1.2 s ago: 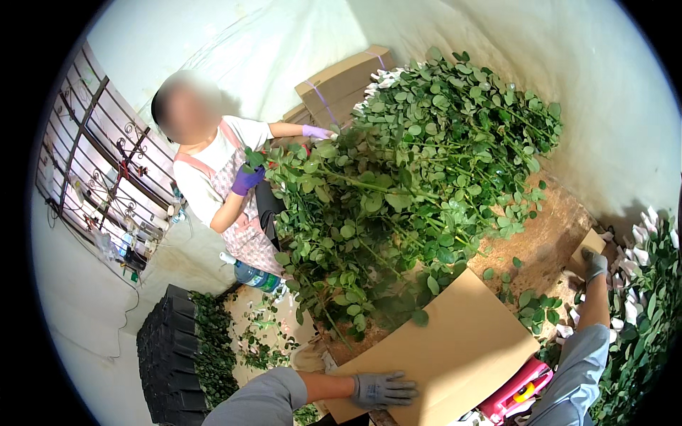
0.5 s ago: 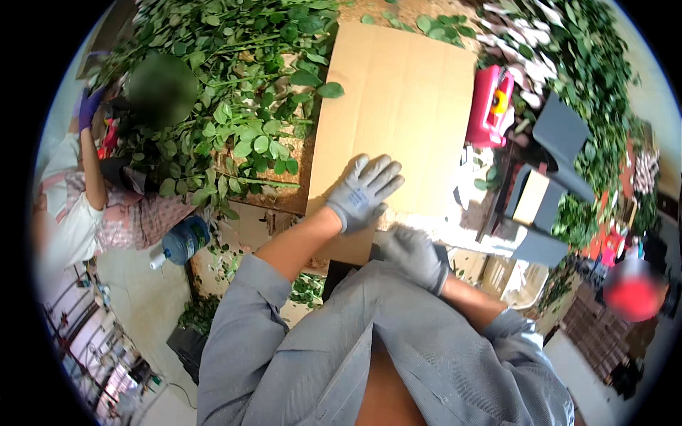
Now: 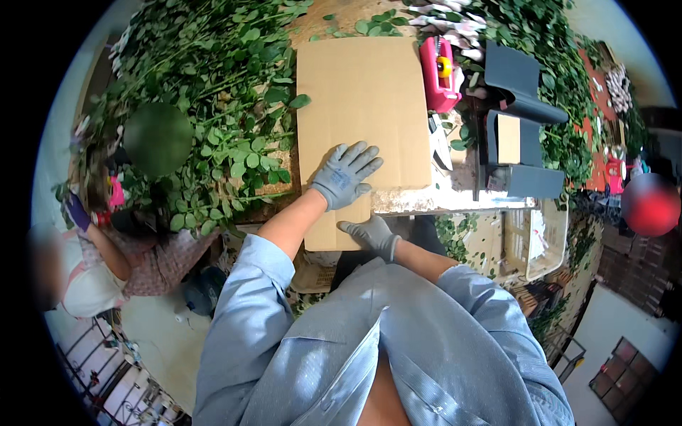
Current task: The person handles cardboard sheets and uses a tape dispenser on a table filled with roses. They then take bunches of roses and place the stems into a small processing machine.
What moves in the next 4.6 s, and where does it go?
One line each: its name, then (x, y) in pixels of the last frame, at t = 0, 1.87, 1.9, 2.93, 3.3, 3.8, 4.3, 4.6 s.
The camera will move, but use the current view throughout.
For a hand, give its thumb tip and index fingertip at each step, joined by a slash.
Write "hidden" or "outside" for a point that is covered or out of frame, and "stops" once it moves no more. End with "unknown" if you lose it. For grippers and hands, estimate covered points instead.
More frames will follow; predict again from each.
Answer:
small stack of cardboard pieces: hidden (338, 153) (337, 153) (342, 149) (354, 104) outside outside outside
left hand: (366, 186)/(379, 159) (322, 212)/(321, 209) (321, 212)/(321, 209) (342, 165)/(345, 149) (325, 107)/(347, 96) (362, 129)/(344, 104) stops
right hand: (340, 224)/(345, 217) (327, 161)/(347, 157) (325, 162)/(345, 158) (352, 170)/(369, 125) (345, 125)/(379, 77) outside outside outside

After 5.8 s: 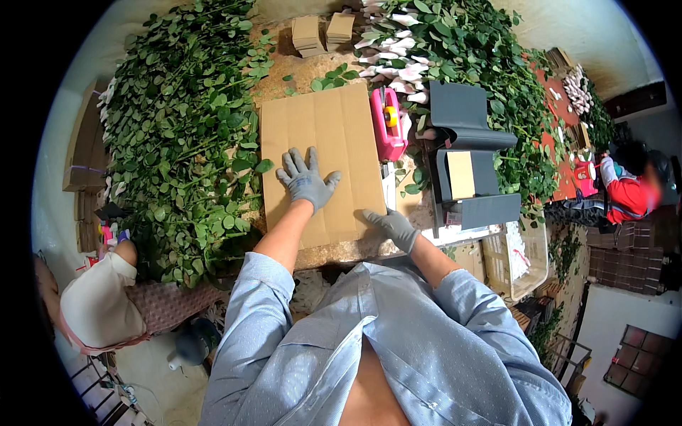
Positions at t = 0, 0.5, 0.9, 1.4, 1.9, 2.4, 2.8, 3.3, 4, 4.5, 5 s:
large stack of cardboard sheets: (323, 165) (322, 160) (320, 156) (304, 146) (311, 131) (318, 116) (311, 111) (312, 79) stops
bundle of cardboard strips: hidden hidden hidden hidden hidden hidden (344, 139) (362, 153) (307, 167) (307, 166) (302, 190)
left hand: (336, 174)/(309, 148) (342, 181)/(345, 152) (342, 178)/(339, 151) (338, 184)/(334, 156) (336, 186)/(329, 159) (336, 183)/(331, 157) (336, 183)/(331, 161) (328, 177)/(328, 157) (305, 174)/(299, 163) (303, 208)/(300, 187) (309, 210)/(298, 196)
right hand: (366, 211)/(364, 211) (355, 219)/(361, 217) (346, 168)/(360, 166) (344, 173)/(365, 166) (338, 180)/(358, 169) (341, 180)/(359, 168) (343, 172)/(361, 157) (349, 152)/(351, 150) (294, 157)/(301, 151) (336, 104)/(302, 114) (308, 100)/(317, 92)

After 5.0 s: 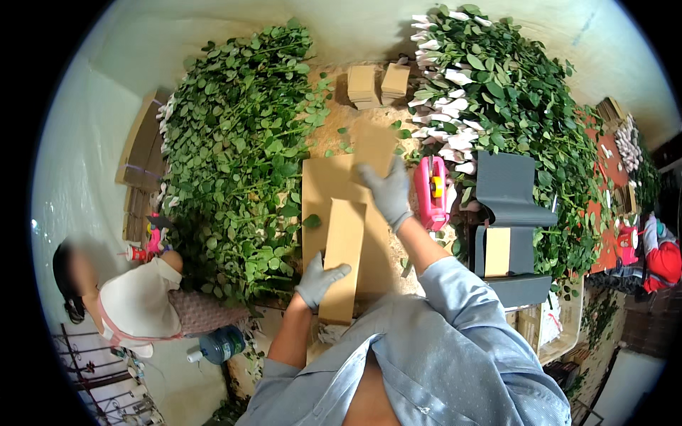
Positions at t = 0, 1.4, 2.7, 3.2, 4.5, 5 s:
large stack of cardboard sheets: (336, 197) (336, 197) (336, 197) (336, 197) (341, 221) (338, 226)
bundle of cardboard strips: (343, 256) (346, 163) (397, 96) stops
left hand: (349, 268)/(342, 251) (334, 139)/(305, 129) (393, 103)/(396, 116) (337, 165)/(330, 160) (367, 255)/(363, 222) (362, 252)/(359, 229)
right hand: (359, 168)/(370, 158) (356, 177)/(358, 161) (395, 107)/(395, 110) (398, 142)/(415, 134) (369, 243)/(390, 236) (377, 236)/(393, 224)

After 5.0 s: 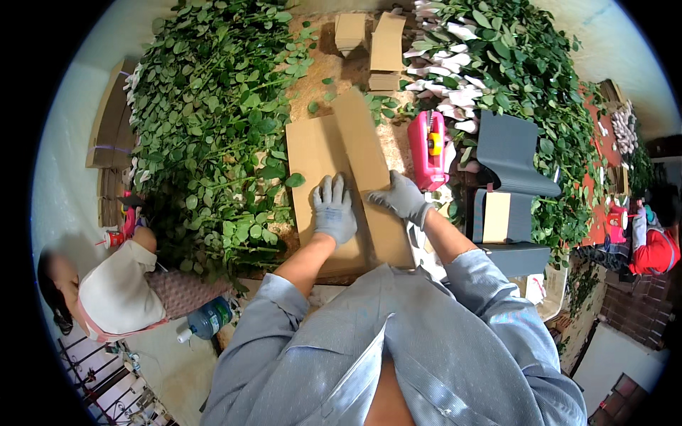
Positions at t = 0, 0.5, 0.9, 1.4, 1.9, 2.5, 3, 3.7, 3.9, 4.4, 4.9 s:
bundle of cardboard strips: (371, 176) (372, 132) (382, 184) (361, 221) (357, 242) (351, 230) (320, 225) (323, 219) (322, 218) (320, 214) (314, 200)
thick stack of cardboard pieces: hidden hidden hidden (407, 85) (376, 177) (307, 109) (323, 143) (338, 76) (341, 78) (356, 79) (356, 79)
left hand: (349, 214)/(345, 188) (328, 168)/(330, 150) (362, 221)/(357, 204) (360, 221)/(355, 201) (357, 214)/(350, 196) (355, 221)/(346, 208) (318, 223)/(307, 210) (323, 216)/(313, 200) (319, 215)/(310, 201) (319, 217)/(306, 197) (306, 193)/(300, 177)
right hand: (367, 197)/(383, 183) (363, 168)/(357, 150) (417, 116)/(395, 108) (397, 88)/(424, 76) (378, 172)/(359, 156) (304, 138)/(346, 60) (314, 167)/(344, 115) (324, 71)/(358, 64) (330, 71)/(364, 55) (326, 100)/(329, 94) (304, 109)/(308, 97)

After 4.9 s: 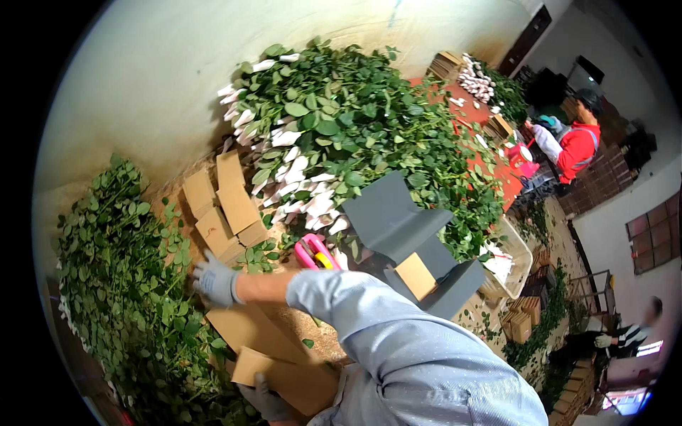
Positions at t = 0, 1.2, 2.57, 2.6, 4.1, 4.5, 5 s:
large stack of cardboard sheets: (266, 343) (266, 343) (266, 343) (266, 343) (283, 369) (284, 368) (290, 370)
bundle of cardboard strips: (266, 375) (207, 250) (200, 219) stops
left hand: (257, 375)/(243, 360) (292, 389)/(280, 385) (303, 394)/(276, 394) (302, 392)/(274, 393) (280, 376)/(270, 366) (274, 371)/(268, 362) (289, 369)/(275, 365)
right hand: (205, 301)/(201, 287) (209, 266)/(224, 233) (250, 318)/(257, 294) (267, 328)/(273, 303) (296, 365)/(297, 341) (288, 362)/(294, 338) (292, 362)/(304, 338)

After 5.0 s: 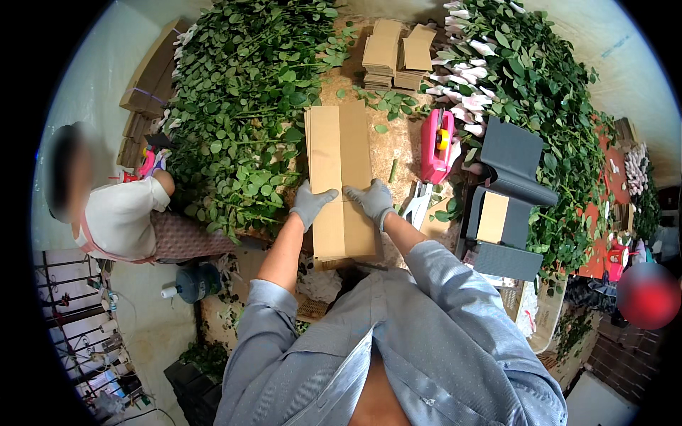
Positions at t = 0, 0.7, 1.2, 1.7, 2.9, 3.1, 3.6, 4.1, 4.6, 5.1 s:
large stack of cardboard sheets: (342, 183) (327, 187) (319, 185) (325, 167) stops
bundle of cardboard strips: hidden (364, 180) (374, 175) (370, 165) (338, 239) (327, 250) (332, 264) (328, 278) (315, 290) (301, 254)
small stack of cardboard pieces: hidden hidden hidden hidden (366, 149) (365, 177) (353, 200) (319, 203) (366, 207) (359, 200)
left hand: (337, 192)/(329, 182) (334, 192)/(332, 185) (320, 185)/(307, 179) (354, 208)/(336, 184) (345, 231)/(333, 224) (330, 227)/(322, 221) (335, 255)/(321, 228) (333, 259)/(321, 245) (318, 288)/(316, 275) (305, 251)/(296, 232)
right hand: (345, 189)/(370, 187) (353, 188)/(375, 186) (366, 186)/(370, 179) (355, 179)/(359, 172) (357, 151)/(373, 135) (360, 164)/(359, 156) (348, 196)/(339, 188) (325, 227)/(337, 180) (361, 215)/(366, 176) (353, 207)/(382, 174)

